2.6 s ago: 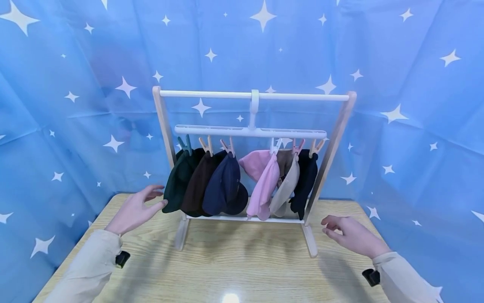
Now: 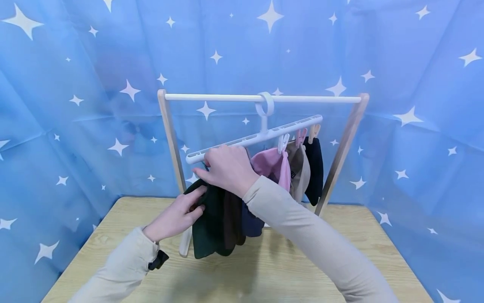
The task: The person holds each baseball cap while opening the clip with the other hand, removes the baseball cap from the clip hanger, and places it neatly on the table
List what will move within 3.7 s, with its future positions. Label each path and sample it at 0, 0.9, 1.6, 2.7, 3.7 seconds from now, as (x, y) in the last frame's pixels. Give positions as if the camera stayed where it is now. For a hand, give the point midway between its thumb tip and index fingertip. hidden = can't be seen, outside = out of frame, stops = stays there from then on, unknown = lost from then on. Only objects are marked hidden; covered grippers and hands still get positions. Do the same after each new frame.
dark green baseball cap: (207, 221) (206, 226) (196, 223) (195, 233) (183, 250)
left hand: (214, 200) (216, 204) (206, 201) (199, 206) (169, 229)
right hand: (212, 170) (213, 177) (207, 169) (205, 163) (211, 169)

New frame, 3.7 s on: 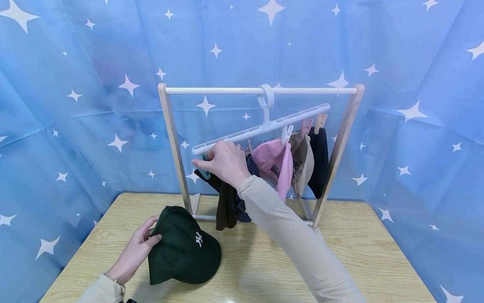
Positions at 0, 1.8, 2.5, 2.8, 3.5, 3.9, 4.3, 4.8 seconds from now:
dark green baseball cap: (183, 247) (172, 257) (180, 262) stops
dark brown baseball cap: (225, 202) (225, 202) (225, 202) (225, 202) (225, 202) (227, 190) (228, 195) (227, 196)
white clip hanger: (265, 128) (255, 127) (263, 127) stops
left hand: (169, 225) (147, 239) (155, 209) (174, 207) (219, 186) (233, 173) (235, 176) (237, 181)
right hand: (211, 166) (229, 124) (237, 127) (238, 129) (240, 131) (240, 132) (241, 133) (241, 148)

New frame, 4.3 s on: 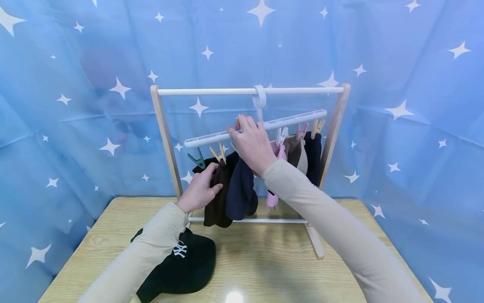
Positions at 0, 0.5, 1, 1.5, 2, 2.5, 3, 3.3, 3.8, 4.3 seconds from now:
dark brown baseball cap: (218, 194) (218, 197) (219, 202) (218, 202) (218, 205) (221, 209) (215, 219) (210, 228) (197, 239) (191, 249)
left hand: (229, 177) (231, 182) (233, 181) (232, 186) (231, 189) (231, 189) (223, 201) (217, 209) (197, 218) (177, 225)
right hand: (234, 134) (233, 149) (227, 157) (226, 156) (227, 158) (225, 156) (226, 156) (226, 158) (226, 153) (226, 146)

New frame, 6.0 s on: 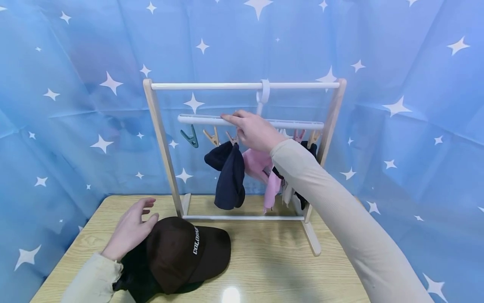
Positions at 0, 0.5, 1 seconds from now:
left hand: (162, 207) (183, 201) unknown

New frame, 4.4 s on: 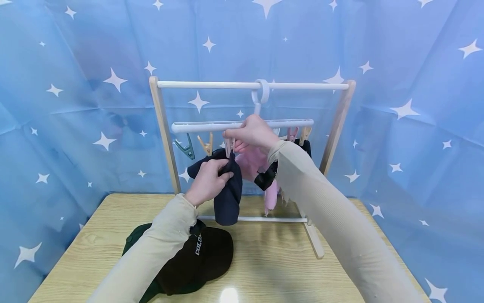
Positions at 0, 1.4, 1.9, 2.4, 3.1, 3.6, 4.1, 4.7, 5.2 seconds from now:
navy baseball cap: (225, 188) (229, 208) (222, 233) (215, 248) (204, 253) (203, 254) (199, 250) (198, 251) (215, 259)
left hand: (239, 173) (226, 199) (216, 220) (200, 226) (184, 234) (184, 236) (183, 233) (179, 221) (191, 208)
right hand: (234, 139) (229, 140) (229, 142) (229, 143) (234, 147) (242, 150) (259, 139) (273, 134) (273, 134)

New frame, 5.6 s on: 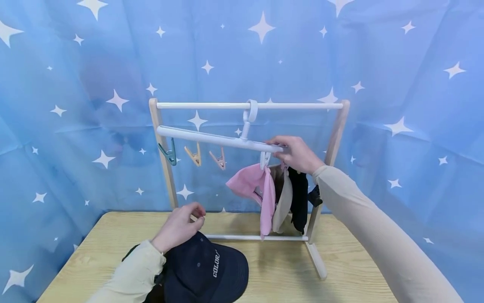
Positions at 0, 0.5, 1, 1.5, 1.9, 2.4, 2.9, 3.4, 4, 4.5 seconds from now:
pink baseball cap: (256, 192) (256, 192) (260, 198) (264, 206) (267, 204) (265, 206) (261, 207) (254, 215) (243, 233) (233, 252)
white clip hanger: (242, 143) (243, 144) (245, 145) (251, 144) (261, 146) (263, 144) stops
left hand: (210, 218) (240, 209) (273, 187) (276, 189) (280, 192) (279, 192) (276, 187) (264, 199) (249, 217) (237, 232)
right hand: (275, 149) (278, 148) (280, 146) (285, 149) (296, 154) (285, 159) (280, 159) (275, 157) stops

